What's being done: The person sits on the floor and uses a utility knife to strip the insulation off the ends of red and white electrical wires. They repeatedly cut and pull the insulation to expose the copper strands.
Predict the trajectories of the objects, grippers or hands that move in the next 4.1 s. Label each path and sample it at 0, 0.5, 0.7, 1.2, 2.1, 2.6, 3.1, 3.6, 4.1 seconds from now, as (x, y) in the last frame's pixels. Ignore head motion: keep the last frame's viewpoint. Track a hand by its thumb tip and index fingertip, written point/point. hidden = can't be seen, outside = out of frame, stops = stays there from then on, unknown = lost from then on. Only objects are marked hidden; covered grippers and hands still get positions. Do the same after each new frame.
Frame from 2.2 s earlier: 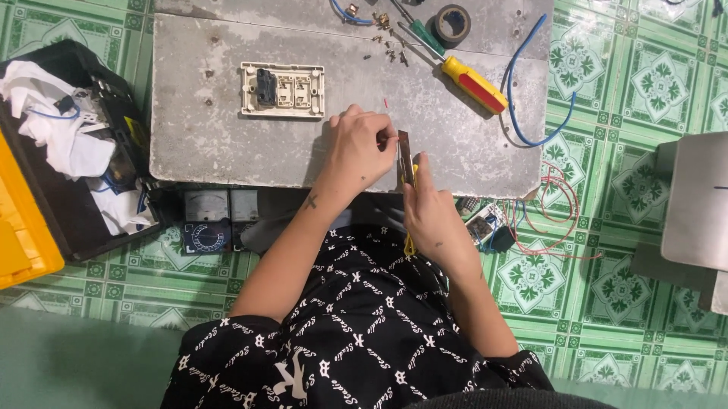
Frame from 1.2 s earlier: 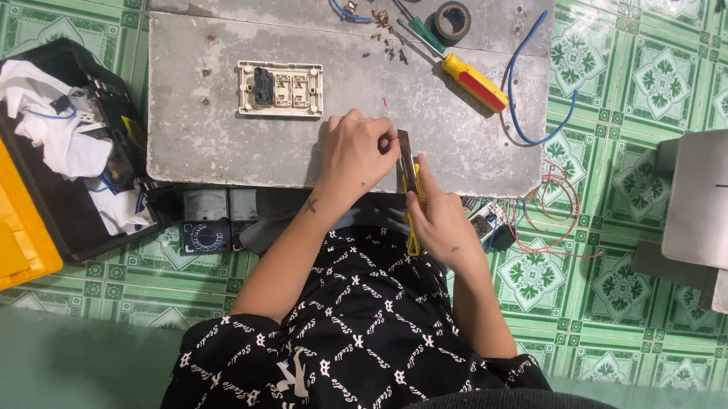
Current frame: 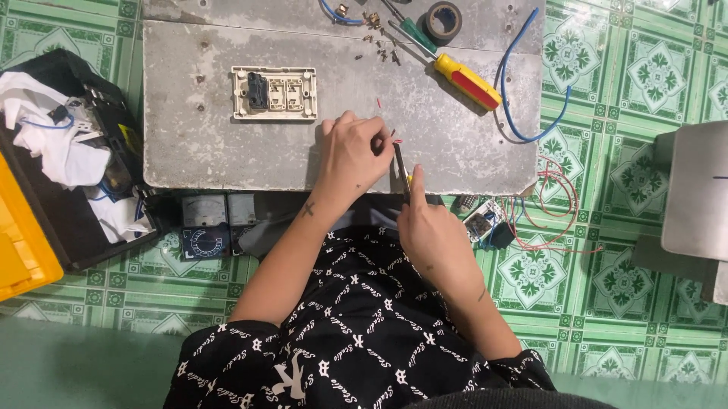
yellow utility knife: (406, 182) (421, 190) (427, 181) (474, 162) (491, 140) (461, 150) (433, 132) (422, 128) (422, 128)
short red wire: (389, 137) (371, 125) (363, 120) (371, 130) (400, 128) (419, 126) (418, 133) (424, 165) (430, 171)
left hand: (387, 141)/(386, 147) (372, 127)/(372, 126) (360, 124)/(364, 124) (388, 143)/(382, 130) (452, 114)/(448, 115) (409, 131)/(430, 143) (409, 141)/(426, 134) (423, 166)/(438, 163) (423, 177)/(439, 183)
right hand: (408, 212)/(420, 172) (424, 214)/(419, 173) (438, 207)/(430, 171) (469, 184)/(472, 144) (494, 158)/(494, 130) (457, 162)/(458, 125) (437, 152)/(441, 120) (429, 163)/(434, 150) (436, 169)/(438, 165)

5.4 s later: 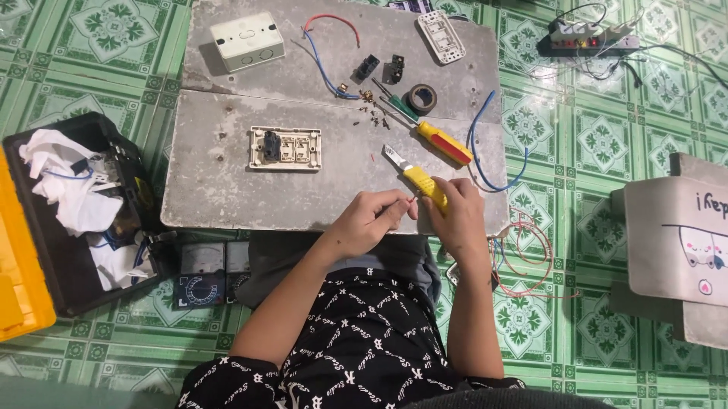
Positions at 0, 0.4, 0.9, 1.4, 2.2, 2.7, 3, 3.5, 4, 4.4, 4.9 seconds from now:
yellow utility knife: (417, 177) (458, 209) (422, 228) (423, 228) (423, 234) stops
short red wire: (411, 201) (401, 196) (405, 202) (405, 204) (405, 211) stops
left hand: (405, 203)/(414, 219) (395, 202)/(397, 225) (396, 210)/(384, 232) (408, 229)/(393, 238) (414, 230)/(394, 237) (414, 233)/(393, 240) (415, 232)/(393, 239) (414, 231)/(398, 238) stops
right hand: (427, 201)/(435, 179) (449, 225)/(463, 197) (424, 244)/(423, 211) (426, 244)/(424, 214) (428, 244)/(425, 217) (428, 242)/(424, 219) (429, 241)/(425, 219) (428, 241)/(425, 220) (428, 242)/(425, 221) (429, 241)/(425, 221) (427, 241)/(430, 219)

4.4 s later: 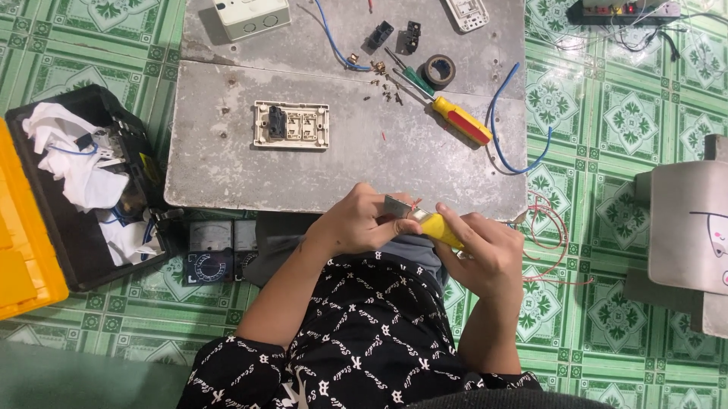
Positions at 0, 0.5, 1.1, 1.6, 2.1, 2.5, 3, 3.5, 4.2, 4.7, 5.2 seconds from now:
yellow utility knife: (433, 225) (435, 223) (467, 236) (477, 217) (530, 194) (495, 201) (440, 219) stops
short red wire: (415, 203) (420, 201) (426, 214) (432, 210) (423, 196) (420, 194) (426, 189) (432, 188) stops
left hand: (423, 224)/(412, 228) (425, 222)/(409, 226) (418, 219)/(432, 226) (419, 221)/(439, 221) (413, 208)/(427, 218) (409, 202)/(424, 219) (410, 204)/(431, 205) (417, 207)/(436, 211) (415, 208)/(418, 233) (417, 204)/(405, 231) (433, 206)/(414, 228)
right hand: (440, 230)/(437, 210) (438, 229)/(443, 206) (427, 220)/(437, 212) (443, 204)/(441, 204) (504, 183)/(509, 182) (477, 200)/(487, 180) (438, 234)/(440, 204) (444, 231)/(445, 201) stops

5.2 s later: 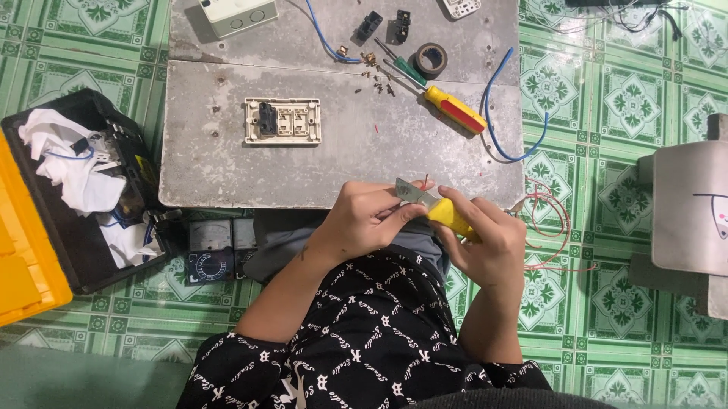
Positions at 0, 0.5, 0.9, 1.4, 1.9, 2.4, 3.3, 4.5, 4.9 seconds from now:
yellow utility knife: (440, 211) (440, 212) (438, 210) (433, 211) (434, 211) (434, 218) (435, 219) (466, 224) (462, 220)
short red wire: (423, 184) (422, 185) (420, 184) (418, 184) (418, 186) (417, 192) (415, 200) (425, 201) (430, 202)
left hand: (424, 198)/(405, 221) (422, 199)/(421, 211) (425, 196)/(421, 211) (421, 199)/(428, 203) (422, 201)/(432, 196) (420, 215)/(431, 189) (418, 222)/(428, 196) (414, 210)/(437, 193) (411, 217)/(438, 197)
right hand: (439, 225)/(441, 192) (437, 225)/(442, 192) (436, 216)/(442, 189) (434, 216)/(438, 190) (433, 218)/(440, 191) (432, 226)/(436, 198) (433, 223)/(438, 198) (428, 206)/(440, 196) (432, 202)/(436, 202)

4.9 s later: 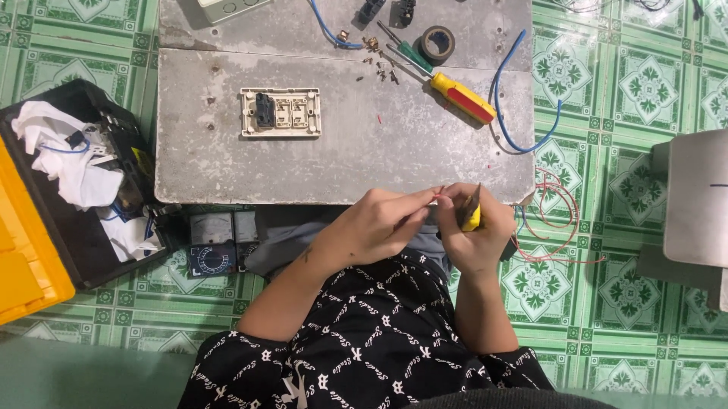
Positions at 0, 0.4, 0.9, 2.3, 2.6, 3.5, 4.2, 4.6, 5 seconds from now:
yellow utility knife: (471, 214) (528, 206) (495, 174) (498, 204) (500, 199) (488, 182) (458, 211) (459, 199) (466, 203)
short red wire: (438, 195) (433, 201) (424, 193) (433, 210) (434, 206) (428, 182) (430, 182) (429, 190) (421, 208)
left hand: (417, 211)/(446, 190) (417, 207)/(442, 201) (416, 202)/(431, 201) (428, 209)/(433, 219) (432, 206)/(439, 217) (427, 192)/(433, 208) (428, 188)/(433, 204) (432, 198)/(437, 214) (428, 195)/(441, 182)
right hand: (439, 195)/(444, 195) (475, 189)/(473, 193) (470, 165)/(482, 138) (429, 210)/(432, 201) (429, 207)/(432, 196) (431, 183)/(434, 179) (434, 189)/(434, 178) (437, 188)/(437, 185) (441, 191)/(436, 189)

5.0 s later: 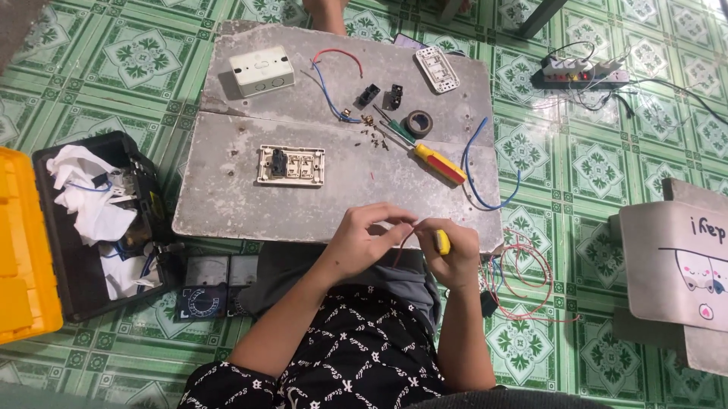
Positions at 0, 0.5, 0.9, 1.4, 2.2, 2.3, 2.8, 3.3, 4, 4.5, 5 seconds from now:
yellow utility knife: (441, 241) (433, 248) (420, 255) (417, 257) (418, 262) (421, 264) (418, 269) (414, 270) (444, 253) (438, 258) (438, 264)
short red wire: (404, 242) (403, 253) (391, 256) (397, 245) (386, 262) (383, 264) (397, 259) (400, 253) (418, 232) stops
left hand: (409, 228)/(419, 218) (412, 232)/(415, 223) (409, 234)/(411, 227) (406, 222)/(411, 227) (412, 235)/(417, 231) (413, 239)/(419, 233) (410, 235)/(415, 230) (410, 233)/(413, 235) (416, 236)/(416, 254) stops
right hand: (421, 231)/(417, 227) (412, 237)/(412, 232) (408, 241)/(408, 235) (406, 241)/(407, 235) (405, 245)/(404, 239) (410, 243)/(406, 239) (409, 242)/(405, 241) (401, 243)/(401, 238) (421, 229)/(420, 230) (421, 230)/(418, 235) (420, 234)/(419, 240)

